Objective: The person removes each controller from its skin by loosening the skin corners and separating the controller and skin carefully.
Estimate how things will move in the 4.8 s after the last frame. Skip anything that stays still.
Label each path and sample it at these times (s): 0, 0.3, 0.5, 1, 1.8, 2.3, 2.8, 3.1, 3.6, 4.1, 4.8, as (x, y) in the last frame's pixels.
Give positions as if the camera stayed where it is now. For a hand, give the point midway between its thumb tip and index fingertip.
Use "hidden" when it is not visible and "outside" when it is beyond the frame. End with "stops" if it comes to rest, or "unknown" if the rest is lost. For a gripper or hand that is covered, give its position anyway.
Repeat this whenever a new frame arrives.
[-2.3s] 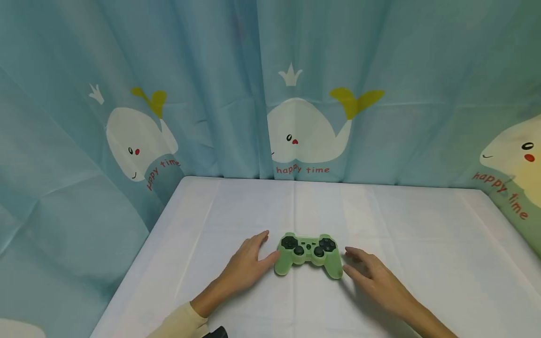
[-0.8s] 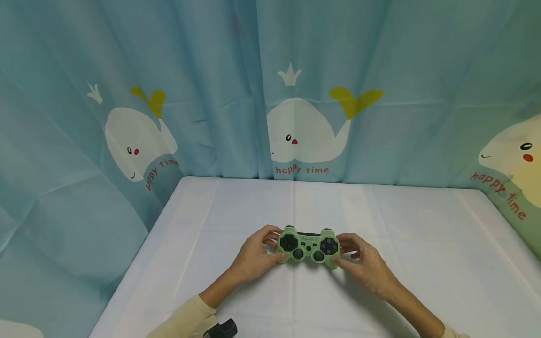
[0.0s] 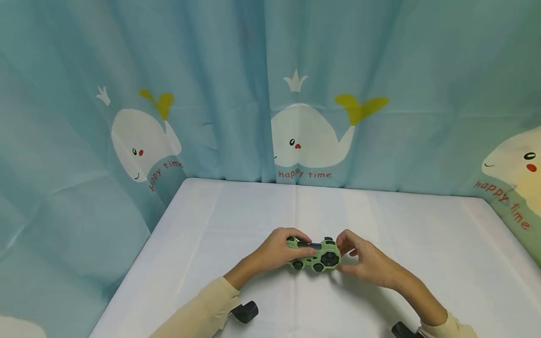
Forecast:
left hand: (313, 249) (312, 253) (312, 256) (311, 257) stops
right hand: (336, 258) (323, 238) (319, 244) (322, 245) (320, 248) (320, 246) (326, 245) (328, 244) (332, 245) (337, 250) (337, 250)

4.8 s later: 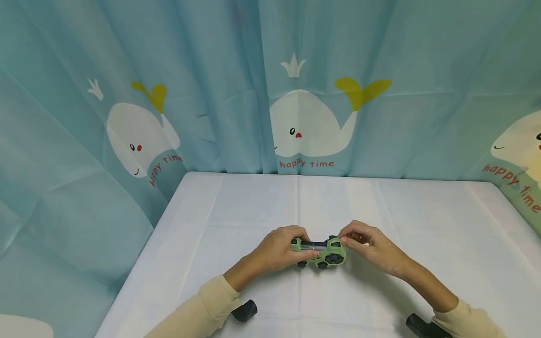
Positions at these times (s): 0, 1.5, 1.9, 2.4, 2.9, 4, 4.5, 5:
right hand: (341, 241) (328, 250) (329, 247) (333, 251) (345, 245) (349, 246) (328, 252) (328, 252)

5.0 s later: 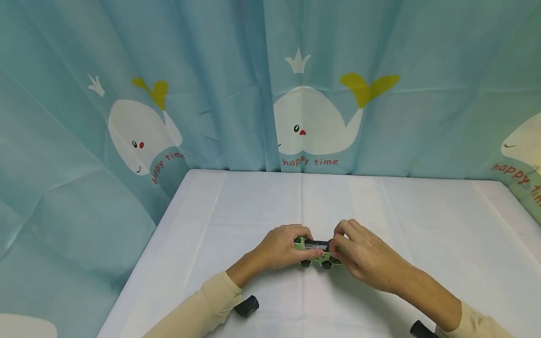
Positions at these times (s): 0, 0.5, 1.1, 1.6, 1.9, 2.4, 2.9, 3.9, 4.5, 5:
right hand: (333, 253) (343, 261) (353, 263) (349, 251) (353, 254) (358, 261) (349, 252) (352, 247) (347, 255) (349, 253)

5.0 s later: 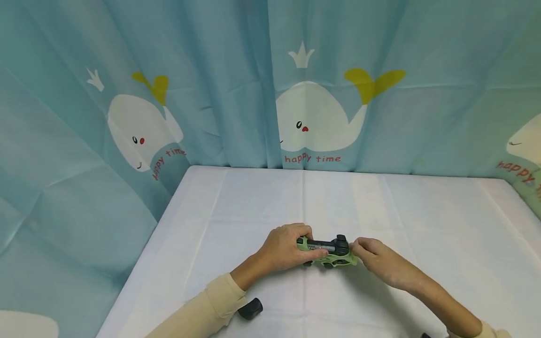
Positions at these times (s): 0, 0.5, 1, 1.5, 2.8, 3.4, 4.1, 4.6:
green silicone controller skin: (329, 258) (328, 260) (329, 257) (329, 259) (310, 255) stops
left hand: (317, 251) (317, 252) (317, 249) (318, 252) (311, 234) (310, 241) (306, 238) (303, 229)
right hand: (352, 251) (354, 258) (358, 259) (357, 239) (322, 251) (313, 255) (315, 259) (314, 252)

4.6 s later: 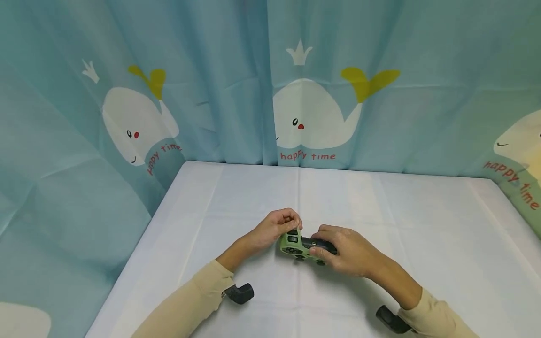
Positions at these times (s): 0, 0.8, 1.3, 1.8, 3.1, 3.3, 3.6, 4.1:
left hand: (299, 224) (291, 230) (287, 237) (283, 241) (300, 249) (299, 248) stops

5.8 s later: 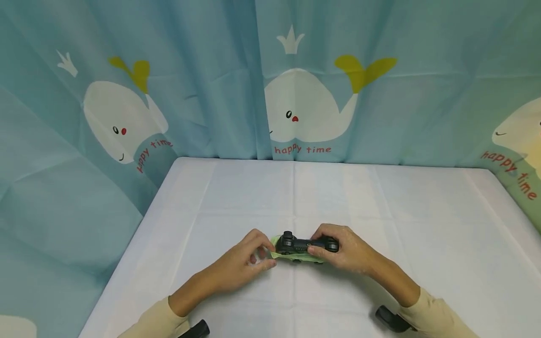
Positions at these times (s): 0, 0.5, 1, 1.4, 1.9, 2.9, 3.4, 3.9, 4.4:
black game controller: (308, 245) (309, 244) (307, 238) (308, 238) (307, 234) (310, 236) stops
green silicone controller skin: (298, 256) (299, 255) (300, 250) (300, 251) (300, 248) (318, 247) stops
left hand: (273, 258) (287, 240) (285, 238) (285, 240) (283, 241) (304, 240) stops
right hand: (311, 249) (314, 248) (313, 240) (313, 241) (313, 236) (336, 225) (343, 236) (342, 239) (346, 244)

